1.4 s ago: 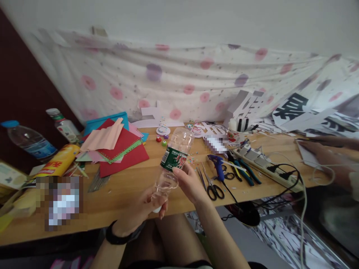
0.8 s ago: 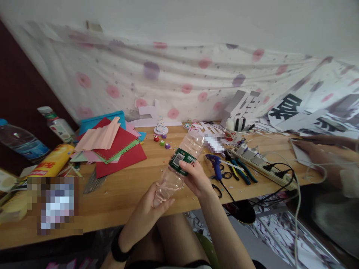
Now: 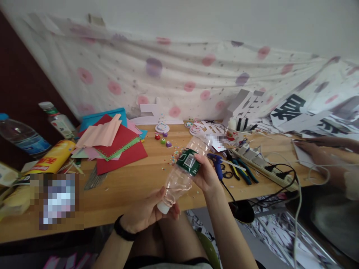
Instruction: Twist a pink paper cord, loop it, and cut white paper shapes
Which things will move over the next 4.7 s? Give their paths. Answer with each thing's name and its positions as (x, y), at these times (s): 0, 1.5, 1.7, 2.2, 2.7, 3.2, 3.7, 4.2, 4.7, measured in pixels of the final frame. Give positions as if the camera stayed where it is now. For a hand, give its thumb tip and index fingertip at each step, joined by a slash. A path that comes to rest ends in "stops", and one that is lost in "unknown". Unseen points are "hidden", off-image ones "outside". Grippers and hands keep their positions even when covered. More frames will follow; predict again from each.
clear plastic bottle with green label: (186, 167) (178, 176) (180, 176) (179, 175) (175, 178) (176, 178) (171, 182) (175, 178) (176, 169)
twisted pink paper cord: (170, 194) (168, 206) (171, 207) (168, 205) (168, 204) (169, 203) (166, 201) (169, 201) (167, 194)
left hand: (165, 186)/(177, 198) (170, 222)/(182, 194) (173, 218)/(180, 198) (183, 216)/(182, 186) (179, 218)/(179, 202) (173, 218)/(181, 202) (156, 208)/(180, 201) (160, 193)/(182, 203) (173, 210)/(180, 203)
right hand: (193, 154)/(186, 150) (185, 168)/(175, 154) (188, 166)/(178, 152) (184, 167)/(176, 157) (178, 167)/(168, 161) (180, 166)/(163, 161) (179, 168)/(163, 163) (180, 164)/(166, 157) (180, 158)/(165, 154)

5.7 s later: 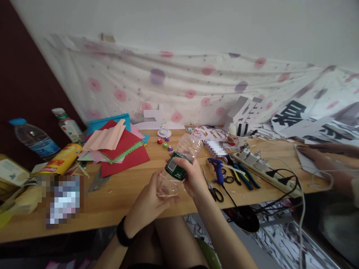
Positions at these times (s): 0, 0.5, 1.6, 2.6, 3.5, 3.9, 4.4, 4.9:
clear plastic bottle with green label: (177, 168) (177, 179) (172, 180) (167, 171) (169, 179) (172, 183) (172, 190) (168, 195)
twisted pink paper cord: (166, 190) (171, 195) (167, 192) (153, 177) (151, 184) (155, 189) (151, 192) (146, 193)
left hand: (178, 197)/(168, 173) (179, 225)/(180, 189) (178, 207)/(176, 171) (133, 176)/(136, 177) (138, 169)/(132, 179) (145, 175)/(138, 184) (144, 174)/(137, 182) (142, 175)/(135, 185)
right hand: (174, 159)/(176, 154) (180, 168)/(169, 162) (174, 169)/(169, 164) (195, 163)/(187, 159) (194, 197)/(190, 170) (198, 200)/(192, 173) (196, 218)/(192, 180) (194, 239)/(189, 189)

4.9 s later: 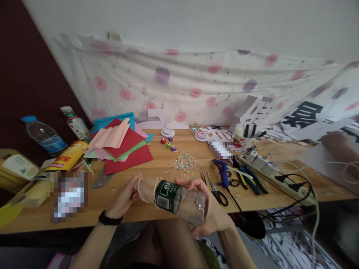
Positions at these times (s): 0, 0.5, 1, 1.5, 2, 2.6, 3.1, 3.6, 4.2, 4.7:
clear plastic bottle with green label: (169, 197) (165, 214) (167, 216) (179, 207) (181, 188) (173, 209) (169, 221) (180, 238) (167, 242) (164, 202)
twisted pink paper cord: (148, 193) (145, 195) (154, 194) (169, 189) (182, 186) (176, 202) (175, 209) (181, 223) (169, 225) (157, 191)
left hand: (144, 175)/(137, 184) (136, 168)/(133, 175) (151, 165)/(147, 169) (169, 159)/(164, 161) (178, 176)/(170, 165) (181, 188)/(184, 176) (176, 194)/(185, 192) (180, 185)/(189, 199) (172, 181)/(179, 190) (138, 159)/(145, 164)
right hand: (196, 246)/(191, 192) (190, 195)/(171, 196) (183, 220)/(154, 219) (188, 214)/(171, 205) (177, 215)/(183, 172) (197, 161)/(188, 163) (187, 167)/(184, 167) (182, 174)/(178, 177) (177, 176)/(166, 184) (178, 230)/(173, 208)

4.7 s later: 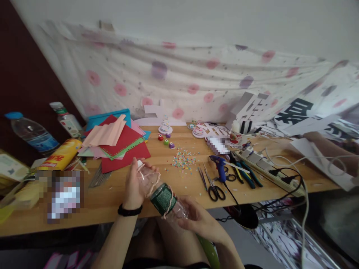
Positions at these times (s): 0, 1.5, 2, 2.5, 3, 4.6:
clear plastic bottle with green label: (163, 199) (177, 222) (181, 223) (181, 221) (180, 222) (182, 111)
twisted pink paper cord: (156, 188) (177, 198) (177, 196) (175, 193) (165, 184) (142, 151)
left hand: (136, 157)/(143, 161) (172, 185)/(173, 171) (168, 181)/(167, 172) (163, 183)/(162, 186) (152, 170)/(152, 171) (133, 144)/(135, 142)
right hand: (178, 226)/(173, 204) (174, 203)/(169, 192) (173, 203)/(168, 196) (174, 195)/(169, 191) (167, 207)/(168, 187) (182, 109)/(184, 108)

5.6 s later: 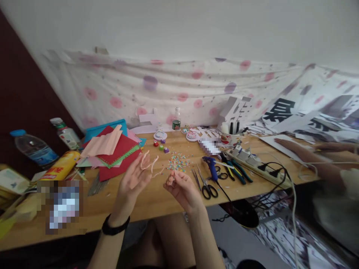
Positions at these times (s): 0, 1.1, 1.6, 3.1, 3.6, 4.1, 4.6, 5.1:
twisted pink paper cord: (153, 166) (164, 175) (162, 192) (166, 173) (176, 181) (179, 185) (178, 184) (172, 184)
left hand: (150, 174)/(143, 156) (153, 187)/(153, 190) (148, 190)/(153, 198) (147, 186)/(149, 187) (151, 193)/(158, 190) (153, 187)/(157, 188) (159, 189)/(161, 192) (159, 185)/(159, 189)
right hand: (176, 174)/(171, 176) (164, 193)/(155, 191) (169, 191)/(167, 194) (174, 182)/(171, 183) (174, 180)/(171, 179) (173, 176)/(172, 178) (173, 175)/(170, 184) (172, 174)/(164, 179)

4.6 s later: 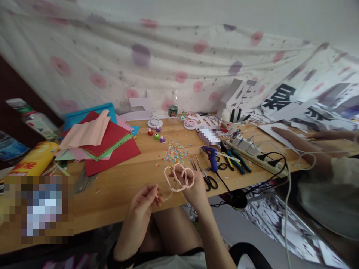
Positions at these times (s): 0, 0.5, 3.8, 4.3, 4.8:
twisted pink paper cord: (178, 180) (171, 181) hidden hidden hidden
right hand: (172, 171)/(168, 180) (170, 169)/(161, 175) unknown

